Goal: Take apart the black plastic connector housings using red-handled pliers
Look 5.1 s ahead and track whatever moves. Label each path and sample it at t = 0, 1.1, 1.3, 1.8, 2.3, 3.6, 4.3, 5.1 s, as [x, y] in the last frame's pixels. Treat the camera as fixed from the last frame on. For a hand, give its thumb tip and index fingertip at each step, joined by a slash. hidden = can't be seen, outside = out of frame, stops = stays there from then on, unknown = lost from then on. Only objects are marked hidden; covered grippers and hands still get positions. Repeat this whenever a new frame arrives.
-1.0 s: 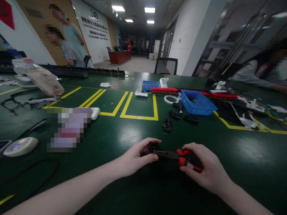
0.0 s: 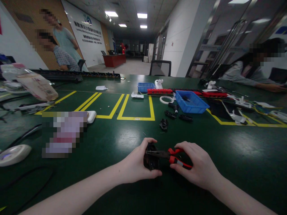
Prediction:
red-handled needle-nose pliers: [170, 156] [175, 159] [174, 159] [173, 159] [174, 159] [174, 160] [175, 157] [172, 144]
black plastic connector housing: [151, 157] [152, 162] [151, 162] [151, 161] [151, 162] [151, 164] [150, 160] [151, 154]
left hand: [160, 176]/[158, 143] [163, 181]/[160, 151] [162, 180]/[157, 153] [162, 180]/[157, 147] [163, 182]/[158, 153] [161, 184]/[160, 156] [161, 180]/[158, 147] [157, 170]/[159, 148]
right hand: [172, 162]/[175, 150] [176, 164]/[178, 150] [176, 165]/[178, 150] [175, 166]/[175, 153] [175, 166]/[175, 153] [174, 167]/[175, 155] [176, 163]/[175, 150] [177, 146]/[165, 135]

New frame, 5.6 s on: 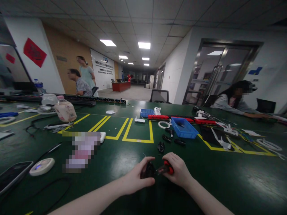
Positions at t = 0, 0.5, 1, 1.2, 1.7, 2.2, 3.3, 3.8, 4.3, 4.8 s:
red-handled needle-nose pliers: [166, 168] [168, 162] [166, 163] [165, 164] [163, 167] stops
black plastic connector housing: [148, 171] [149, 172] [147, 175] [149, 179] stops
left hand: [153, 184]/[156, 160] [151, 181]/[151, 160] [153, 185]/[153, 171] [153, 189]/[156, 179] [153, 189]/[156, 181] [154, 187]/[157, 181] [155, 186]/[156, 179] stops
right hand: [161, 169]/[162, 161] [169, 164]/[167, 163] [166, 162]/[165, 162] [165, 163]/[165, 164] [162, 165]/[164, 168] [161, 165]/[165, 167] [162, 164]/[166, 168] [161, 164]/[165, 168] [162, 163]/[164, 167] [161, 164]/[164, 169]

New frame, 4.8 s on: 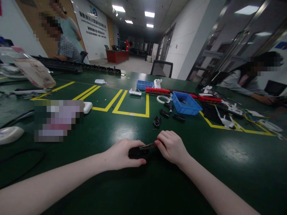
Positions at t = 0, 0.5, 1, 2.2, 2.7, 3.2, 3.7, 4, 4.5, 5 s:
right hand: [155, 140]/[158, 144] [157, 139]/[159, 142] [156, 140]/[157, 143] [155, 140]/[157, 145] [157, 139]/[156, 140] [156, 141]/[155, 138] [157, 141]/[155, 136] [155, 141]/[154, 136] [156, 140]/[158, 143] [156, 140]/[158, 143]

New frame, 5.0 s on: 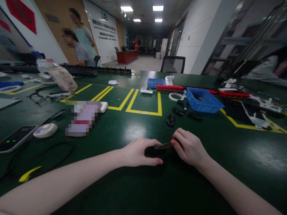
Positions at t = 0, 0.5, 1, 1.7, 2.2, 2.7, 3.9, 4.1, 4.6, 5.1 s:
red-handled needle-nose pliers: [171, 144] [172, 144] [171, 144] [174, 142] [175, 142] [174, 144] [176, 142] [178, 139] [174, 138] [177, 147]
black plastic connector housing: [155, 152] [155, 151] [155, 151] [155, 149] [155, 150] [155, 151] [155, 152] [155, 156] [156, 156] [151, 161]
left hand: [163, 165]/[165, 151] [163, 165]/[165, 152] [163, 164]/[159, 152] [163, 163]/[159, 152] [163, 162]/[160, 151] [163, 163]/[161, 151] [162, 164]/[162, 152] [160, 167]/[162, 152] [160, 169]/[163, 154] [153, 177]/[161, 159]
right hand: [171, 139]/[174, 143] [172, 139]/[174, 143] [172, 139]/[175, 143] [175, 137]/[176, 141] [176, 136]/[176, 141] [174, 138]/[176, 141] [175, 139]/[177, 139] [178, 136]/[178, 138] [170, 138]/[176, 136] [181, 150]/[177, 147]

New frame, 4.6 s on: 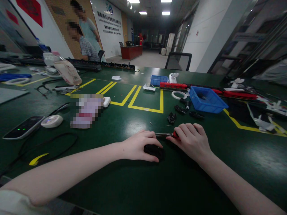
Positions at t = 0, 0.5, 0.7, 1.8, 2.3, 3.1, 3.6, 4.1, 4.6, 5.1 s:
red-handled needle-nose pliers: [174, 135] [176, 144] [177, 142] [182, 144] [186, 141] [189, 146] [188, 148] stops
black plastic connector housing: [154, 152] [150, 155] [151, 154] [154, 150] [154, 149] [160, 139] [160, 141] stops
left hand: [158, 164]/[162, 149] [151, 170]/[159, 154] [152, 166]/[160, 151] [154, 176]/[158, 131] [159, 162]/[161, 139] [170, 152]/[169, 138] [170, 152]/[169, 138] [169, 151]/[168, 138] [169, 157]/[169, 134] [169, 155]/[170, 135]
right hand: [170, 136]/[176, 133] [180, 148]/[176, 144] [180, 149]/[176, 142] [190, 153]/[190, 137] [192, 152]/[190, 135] [198, 156]/[192, 140] [197, 158]/[191, 142] [195, 162]/[189, 142] [196, 163]/[190, 148] [195, 162]/[189, 144]

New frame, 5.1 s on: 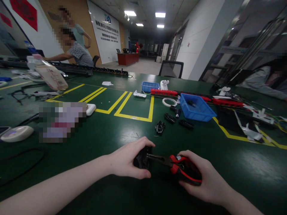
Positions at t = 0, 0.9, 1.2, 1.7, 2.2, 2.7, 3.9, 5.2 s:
red-handled needle-nose pliers: [174, 164] [175, 164] [175, 166] [174, 165] [176, 164] [175, 167] [178, 164] [180, 169]
left hand: [151, 176]/[155, 148] [150, 178]/[155, 142] [151, 178]/[156, 148] [152, 177]/[156, 148] [150, 181]/[158, 147] [152, 179]/[158, 147] [153, 178]/[159, 154] [152, 185]/[159, 151]
right hand: [181, 181]/[176, 158] [181, 178]/[177, 158] [183, 180]/[178, 159] [182, 178]/[177, 158] [181, 180]/[176, 161] [182, 182]/[176, 162] [182, 181]/[177, 162] [186, 186]/[178, 164]

